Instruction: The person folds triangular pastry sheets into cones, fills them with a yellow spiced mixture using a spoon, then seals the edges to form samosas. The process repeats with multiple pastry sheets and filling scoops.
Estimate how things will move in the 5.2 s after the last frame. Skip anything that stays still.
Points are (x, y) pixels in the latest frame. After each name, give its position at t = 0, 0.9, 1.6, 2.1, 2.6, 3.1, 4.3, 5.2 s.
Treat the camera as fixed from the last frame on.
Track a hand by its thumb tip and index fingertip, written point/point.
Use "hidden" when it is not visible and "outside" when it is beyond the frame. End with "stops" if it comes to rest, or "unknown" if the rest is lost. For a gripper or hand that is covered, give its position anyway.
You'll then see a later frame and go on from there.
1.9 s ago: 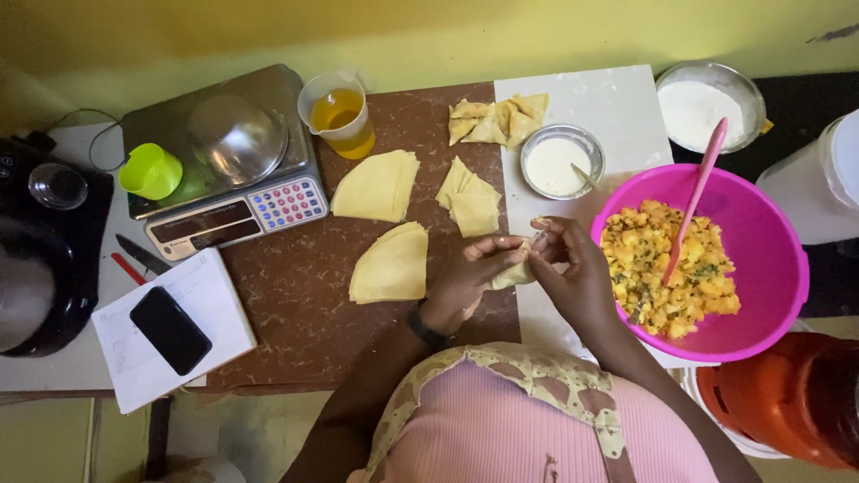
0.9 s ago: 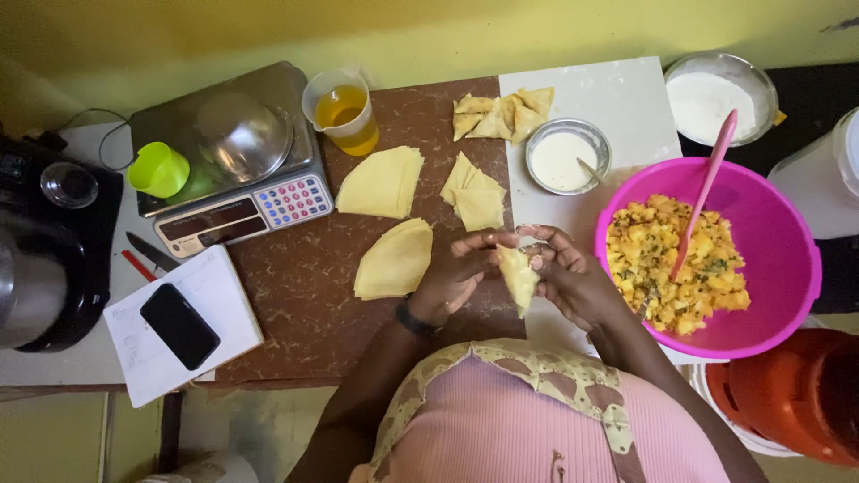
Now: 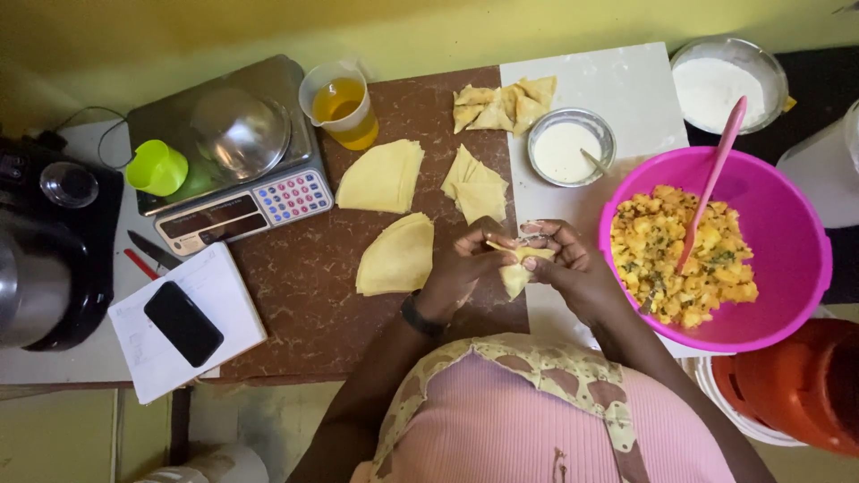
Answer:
folded triangular samosa: (517, 268) (529, 229) (498, 118) (496, 130) stops
pastry sheet cone: (482, 201) (482, 201) (482, 201) (526, 204) (563, 258) (558, 279) (571, 292) (609, 245)
left hand: (514, 263)/(514, 246) (514, 224)/(521, 217) (493, 110)/(484, 120) (501, 202)/(509, 195) (525, 225)/(535, 218) (540, 285)/(540, 244) (627, 313)/(607, 267) (645, 268)/(606, 231)
right hand: (528, 262)/(532, 230) (546, 227)/(556, 193) (604, 216)/(614, 190) (565, 225)/(581, 193) (576, 241)/(579, 215) (582, 264)/(590, 237) (711, 304)/(696, 288) (706, 303)/(699, 302)

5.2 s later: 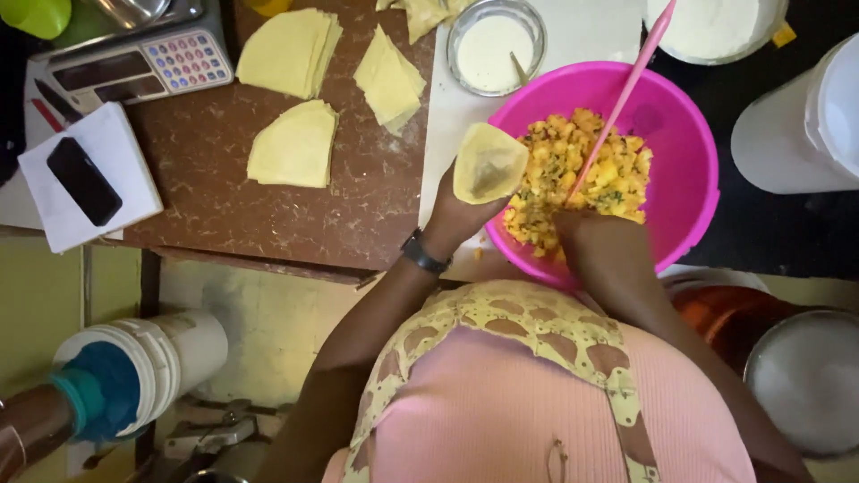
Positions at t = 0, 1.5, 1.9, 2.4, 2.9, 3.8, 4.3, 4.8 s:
right hand: (569, 241)/(565, 238) (538, 231)/(532, 214) (526, 214)/(529, 199) (551, 226)/(561, 227) (539, 222)/(553, 218) (566, 220)/(558, 199) (557, 241)/(550, 230) (562, 246)/(556, 243)

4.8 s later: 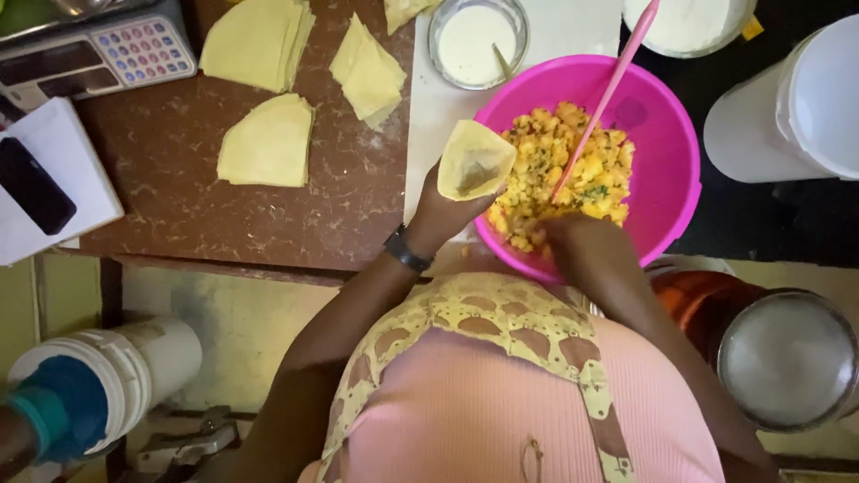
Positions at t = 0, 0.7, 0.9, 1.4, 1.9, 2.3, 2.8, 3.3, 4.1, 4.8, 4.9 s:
pastry sheet cone: (475, 161) (478, 165) (478, 161) (477, 159) (502, 168) (507, 178) (537, 179) (516, 162) (514, 171) (511, 189) (504, 177)
metal spoon: hidden hidden hidden hidden (590, 180) (586, 169) (585, 135) (576, 214) (586, 187) (582, 155) (595, 143)
left hand: (503, 191)/(479, 149) (501, 194)/(477, 148) (503, 194)/(479, 148) (505, 194)/(484, 148) (520, 215)/(504, 151) (529, 227)/(515, 155) (547, 244)/(544, 171) (557, 191)/(508, 130) (537, 198)/(507, 127) (538, 244)/(516, 118) (535, 229)/(526, 147)
right hand: (552, 244)/(546, 241) (517, 211)/(529, 211) (542, 214)/(559, 216) (514, 206)/(521, 204) (591, 192)/(591, 183) (594, 185)/(594, 181) (569, 147)/(555, 160) (556, 194)/(578, 218) (577, 190)/(590, 204) (567, 158)/(565, 162) (583, 144)/(590, 155)

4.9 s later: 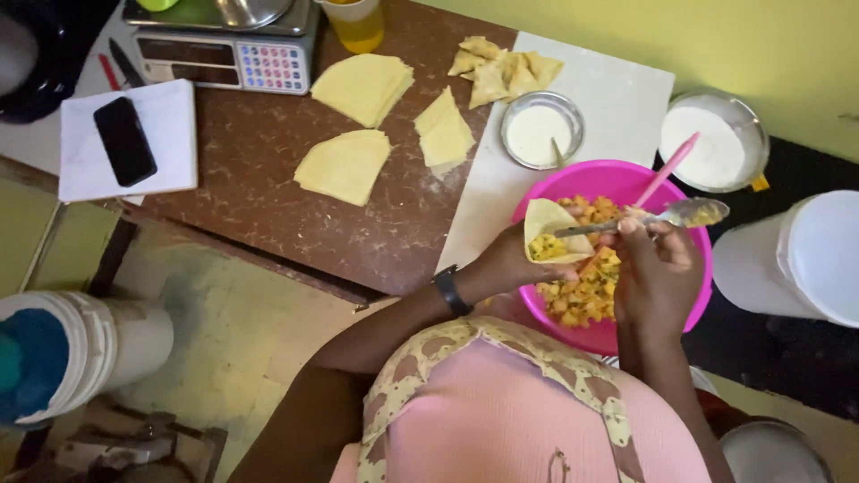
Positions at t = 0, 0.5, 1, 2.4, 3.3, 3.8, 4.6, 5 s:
pastry sheet cone: (554, 233) (572, 244) (559, 245) (546, 229) (498, 225) (506, 233) (504, 243) (505, 249)
metal spoon: (639, 221) (637, 223) (626, 233) (677, 223) hidden hidden hidden hidden
left hand: (574, 281)/(577, 215) (566, 284)/(569, 221) (569, 276)/(566, 230) (552, 274)/(563, 231) (508, 266)/(503, 229) (513, 272)/(507, 231) stops
right hand: (629, 221)/(633, 230) (626, 224)/(645, 230) (616, 236)/(633, 242) (670, 220)/(668, 216) (562, 272)/(572, 275) (565, 289)/(572, 284) (557, 287)/(565, 286) (557, 281)/(555, 283)

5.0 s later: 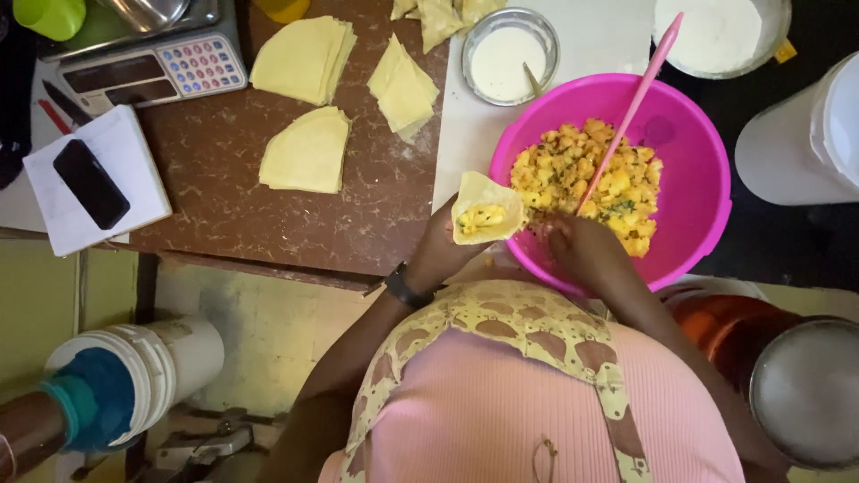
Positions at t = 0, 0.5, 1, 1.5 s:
pastry sheet cone: (486, 209) (477, 210) (515, 199) (518, 202)
metal spoon: hidden (561, 240) (558, 214) (558, 230)
left hand: (502, 237)/(488, 187) (492, 236)/(479, 193) (527, 242)/(523, 188) (530, 243)/(532, 189)
right hand: (551, 230)/(552, 231) (559, 237)/(557, 241) (579, 235)/(572, 224) (578, 239)/(569, 227)

